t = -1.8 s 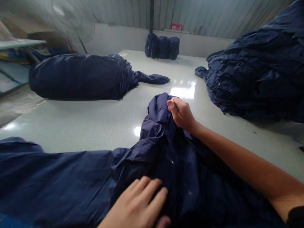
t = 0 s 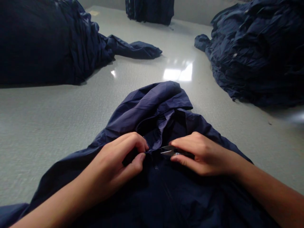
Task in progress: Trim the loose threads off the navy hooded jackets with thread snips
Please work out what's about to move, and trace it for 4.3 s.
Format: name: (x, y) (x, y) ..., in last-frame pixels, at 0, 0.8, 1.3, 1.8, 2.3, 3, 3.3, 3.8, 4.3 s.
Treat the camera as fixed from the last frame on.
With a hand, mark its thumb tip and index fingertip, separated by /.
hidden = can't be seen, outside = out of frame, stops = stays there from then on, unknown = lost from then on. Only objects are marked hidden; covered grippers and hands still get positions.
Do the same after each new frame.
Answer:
navy hooded jacket: (159, 184) (158, 188) (157, 188) (158, 189) (160, 191) (156, 192) (154, 191) (154, 191) (158, 195)
metal thread snips: (173, 151) (170, 150) (174, 148) (171, 148) (167, 148) (163, 149) (163, 148) (174, 147) (175, 134)
left hand: (143, 153)/(143, 157) (144, 154)/(144, 158) (144, 151)/(145, 154) (144, 150)/(146, 153) (145, 150)/(146, 153) (148, 146)/(147, 149) (149, 141)/(148, 147) (147, 135)/(144, 145) (151, 133)/(145, 144)
right hand: (172, 159)/(172, 157) (170, 157)/(170, 156) (174, 155)/(171, 155) (170, 157)/(170, 154) (168, 156)/(170, 156) (163, 160)/(165, 155) (160, 157)/(165, 156) (166, 152)/(170, 151) (163, 137)/(171, 150)

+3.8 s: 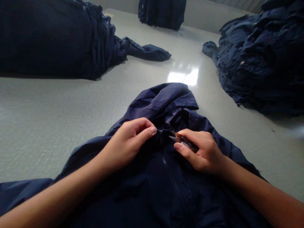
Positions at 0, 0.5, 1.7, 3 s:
navy hooded jacket: (164, 177) (167, 181) (168, 181) (187, 182)
metal thread snips: (182, 142) (183, 130) (193, 128) (286, 180)
left hand: (159, 128)/(155, 137) (163, 126)/(156, 137) (160, 147)/(156, 134) (207, 196)/(218, 172)
right hand: (174, 145)/(178, 145) (173, 131)/(178, 144) (178, 139)/(185, 132) (285, 185)/(285, 194)

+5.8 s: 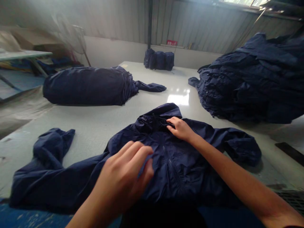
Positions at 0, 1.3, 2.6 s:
navy hooded jacket: (166, 161) (171, 153) (164, 157)
metal thread snips: (171, 125) (185, 123) (201, 177)
left hand: (150, 158)/(152, 155) (157, 145)/(159, 132) (155, 169)/(160, 163)
right hand: (169, 128)/(167, 128) (180, 121)/(179, 119) (194, 167)/(190, 164)

